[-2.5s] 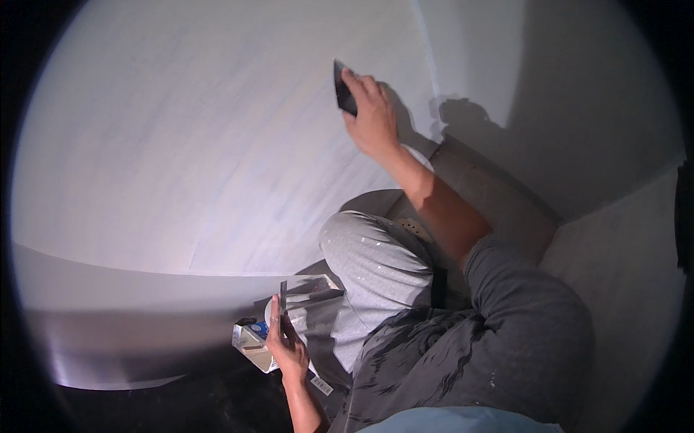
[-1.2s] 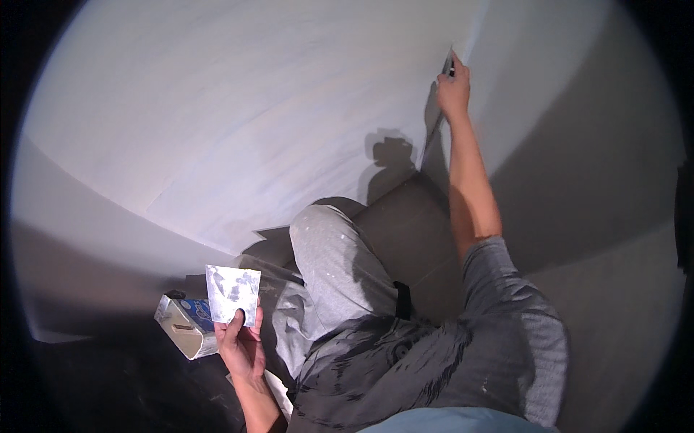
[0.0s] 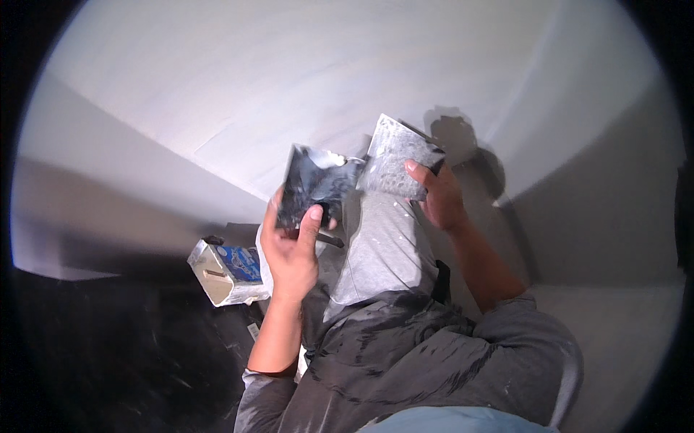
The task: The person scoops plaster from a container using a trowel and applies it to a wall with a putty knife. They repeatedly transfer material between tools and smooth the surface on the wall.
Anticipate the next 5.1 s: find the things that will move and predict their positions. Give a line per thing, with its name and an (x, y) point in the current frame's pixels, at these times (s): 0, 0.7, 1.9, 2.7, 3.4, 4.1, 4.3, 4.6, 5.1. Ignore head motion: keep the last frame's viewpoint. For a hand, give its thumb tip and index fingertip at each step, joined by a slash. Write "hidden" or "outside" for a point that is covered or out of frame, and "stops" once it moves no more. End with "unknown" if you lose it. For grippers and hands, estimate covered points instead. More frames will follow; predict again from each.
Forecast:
dark metal scraper plate: (317, 186) (265, 231) (263, 233) (262, 237) (279, 229) (223, 261) (200, 294) (219, 314) (246, 291)
gray metal putty scraper: (401, 158) (522, 78) (432, 74) (527, 64) (350, 143) (251, 227) (253, 282) (217, 290) (225, 244)
left hand: (316, 208)/(302, 180) (267, 244)/(258, 231) (266, 248)/(256, 234) (267, 251)/(255, 237) (268, 232)/(273, 227) (207, 269)/(204, 249) (194, 306)/(197, 291) (208, 318)/(216, 308) (232, 291)/(240, 287)
right hand: (400, 175)/(392, 165) (523, 84)/(529, 74) (420, 95)/(448, 62) (526, 71)/(531, 61) (355, 160)/(349, 126) (279, 250)/(254, 238) (277, 282)/(239, 293) (239, 290)/(203, 296) (223, 239)/(225, 252)

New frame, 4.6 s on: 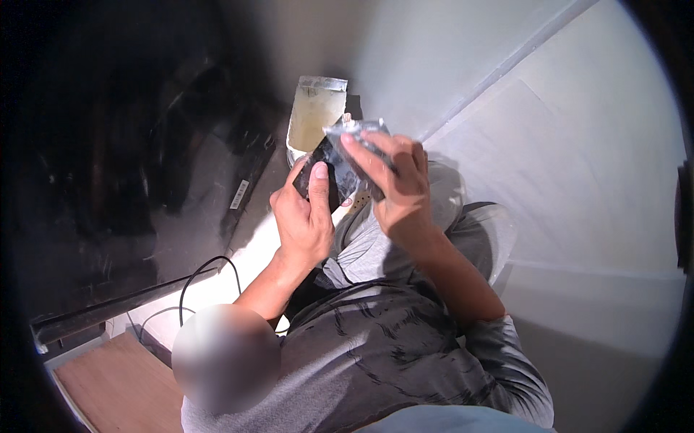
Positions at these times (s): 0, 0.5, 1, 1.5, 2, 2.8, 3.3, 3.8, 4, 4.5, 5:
dark metal scraper plate: (331, 173) (373, 183) (284, 131) (269, 149) (265, 158) (420, 202) (446, 157) (445, 160) (442, 161) (437, 169) (437, 174)
gray metal putty scraper: (363, 154) (394, 123) (386, 143) (329, 153) (363, 165) (459, 192) (465, 190) (472, 194) (472, 193) (475, 197) (471, 199)
left hand: (320, 164)/(328, 162) (357, 166)/(371, 174) (265, 121)/(278, 125) (258, 142)/(264, 145) (253, 151)/(258, 149) (420, 184)/(419, 188) (449, 158)/(440, 141) (447, 164)/(444, 155) (450, 175)/(445, 158) (445, 188)/(443, 171) (442, 197)/(443, 182)
right hand: (375, 178)/(349, 141) (404, 121)/(380, 127) (384, 153)/(382, 131) (334, 150)/(337, 139) (372, 148)/(367, 153) (478, 176)/(450, 168) (469, 188)/(473, 174) (479, 190)/(480, 173) (478, 188)/(481, 172) (481, 191)/(484, 173) (477, 194)/(476, 177)

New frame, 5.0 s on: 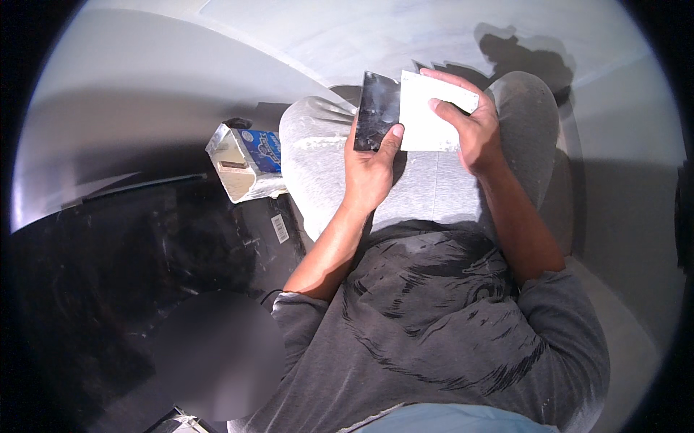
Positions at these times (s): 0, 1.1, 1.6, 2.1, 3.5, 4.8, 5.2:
dark metal scraper plate: (377, 110) (380, 121) (379, 121) (372, 109) (347, 106) (258, 241) (238, 253)
gray metal putty scraper: (434, 110) (437, 105) (431, 107) (427, 116) (426, 116) (219, 225) (276, 224)
left hand: (401, 130)/(394, 111) (402, 137)/(381, 98) (404, 138)/(384, 99) (391, 130)/(381, 101) (326, 102)/(346, 97) (242, 243)/(265, 243) (225, 257)/(243, 252)
right hand: (434, 101)/(422, 78) (439, 92)/(428, 69) (428, 97)/(417, 77) (425, 107)/(411, 85) (447, 94)/(442, 92) (220, 226)/(207, 206) (258, 218)/(262, 208)

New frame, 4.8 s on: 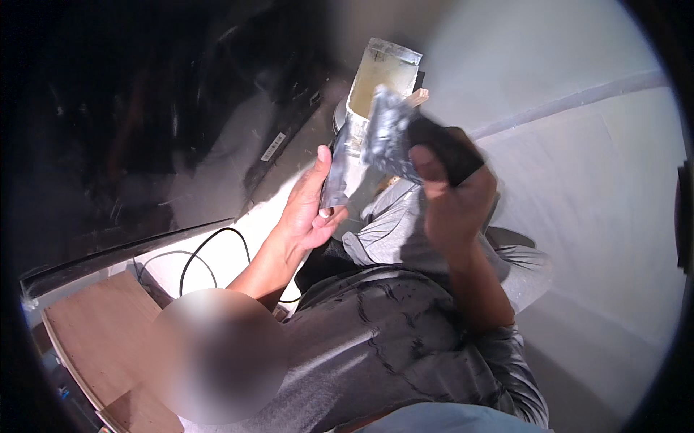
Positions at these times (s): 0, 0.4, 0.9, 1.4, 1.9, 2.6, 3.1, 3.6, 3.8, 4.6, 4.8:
dark metal scraper plate: (337, 168) (296, 149) (260, 155) (267, 135) (278, 143) (293, 145) (298, 134) (325, 103) (347, 88) (363, 82) (363, 82)
gray metal putty scraper: (410, 141) (394, 186) (445, 118) (436, 157) (419, 124) (417, 141) (433, 138) (526, 186) (566, 172) (509, 209) (504, 220)
wooden stirring stick: (414, 100) (414, 100) (414, 100) (398, 106) (401, 91) (392, 90) (403, 99) (480, 79) (506, 84) (456, 111) (456, 116)
left hand: (315, 147)/(340, 176) (278, 134)/(295, 152) (247, 148)/(256, 163) (241, 124)/(258, 132) (256, 132)/(269, 145) (273, 134)/(287, 145) (285, 129)/(291, 127) (316, 90)/(315, 83) (330, 69)/(331, 73) (331, 56)/(358, 67) (331, 58)/(356, 70)
right hand: (420, 148)/(430, 114) (391, 164)/(386, 153) (458, 123)/(463, 94) (403, 99)/(404, 94) (403, 60)/(412, 70) (388, 83)/(394, 82) (406, 76)/(410, 88) (547, 68)/(527, 74) (597, 101)/(572, 96) (543, 157)/(521, 147) (537, 167)/(519, 156)

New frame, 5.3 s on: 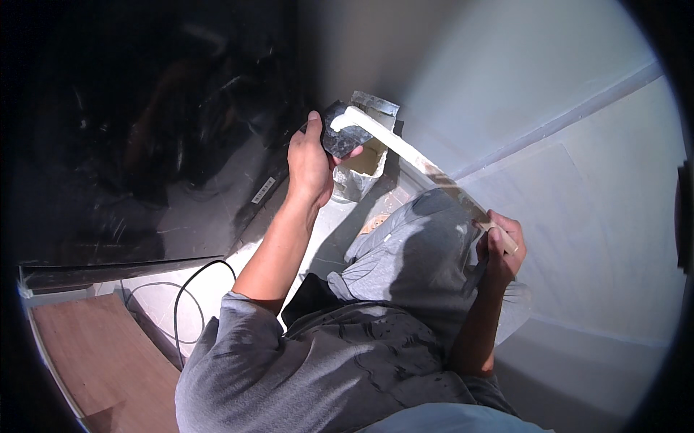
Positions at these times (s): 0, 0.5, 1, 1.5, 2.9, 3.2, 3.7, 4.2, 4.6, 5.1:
dark metal scraper plate: (344, 131) (341, 129) (326, 122) (296, 150) (332, 137) (327, 138) (323, 133) (322, 141) (448, 277) (430, 250)
gray metal putty scraper: (477, 267) (471, 267) (486, 283) (387, 179) (487, 289) (470, 295) (476, 298) (424, 224) (499, 306) (416, 307)
wooden stirring stick: (432, 171) (428, 179) (442, 183) (363, 120) (444, 158) (440, 184) (440, 196) (326, 115) stops
left hand: (315, 110)/(340, 119) (314, 108)/(337, 114) (308, 114)/(307, 114) (264, 139)/(284, 141) (293, 116)/(323, 126) (289, 117)/(321, 126) (289, 120)/(302, 125) (283, 123)/(313, 130) (444, 240)/(452, 257) (443, 212)/(445, 234)
right hand: (493, 228)/(489, 216) (477, 253)/(481, 241) (508, 245)/(504, 234) (374, 129)/(380, 125) (524, 226)/(509, 214) (491, 265)/(488, 254) (494, 269)/(493, 258) (423, 162)/(432, 150) (526, 282)/(507, 280) (415, 306)/(426, 279)

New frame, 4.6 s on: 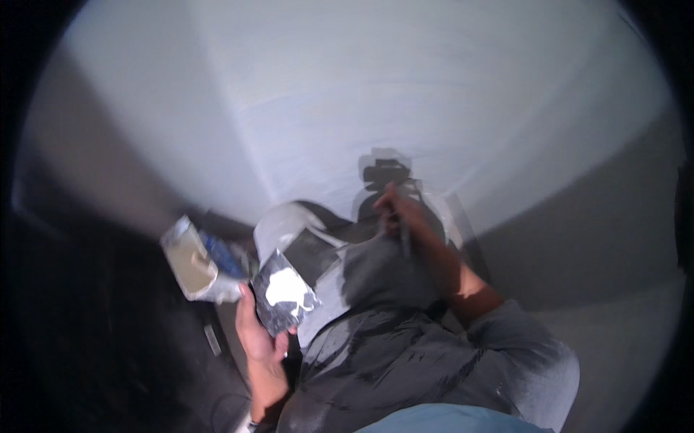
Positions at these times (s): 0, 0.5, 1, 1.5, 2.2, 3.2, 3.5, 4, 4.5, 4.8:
dark metal scraper plate: (284, 292) (268, 284) (282, 275) (286, 269) (267, 269) (233, 276) (234, 281) (232, 281) stops
gray metal putty scraper: (403, 231) (342, 310) (392, 291) (336, 274) (428, 245) (516, 212) (514, 211) (461, 207) (366, 216) (497, 233)
left hand: (241, 282)/(273, 276) (235, 261)/(261, 265) (247, 251)/(276, 256) (265, 246)/(285, 256) (253, 249)/(267, 258) (222, 262)/(238, 268) (220, 265)/(241, 269) (218, 265)/(239, 268) (218, 267)/(237, 269) (217, 269)/(233, 274)
right hand: (397, 189)/(384, 207) (335, 313)/(325, 285) (393, 298)/(396, 281) (345, 290)/(320, 293) (433, 258)/(433, 248) (511, 220)/(522, 210) (505, 216)/(523, 207) (443, 215)/(475, 204) (362, 234)/(384, 209) (492, 236)/(495, 235)

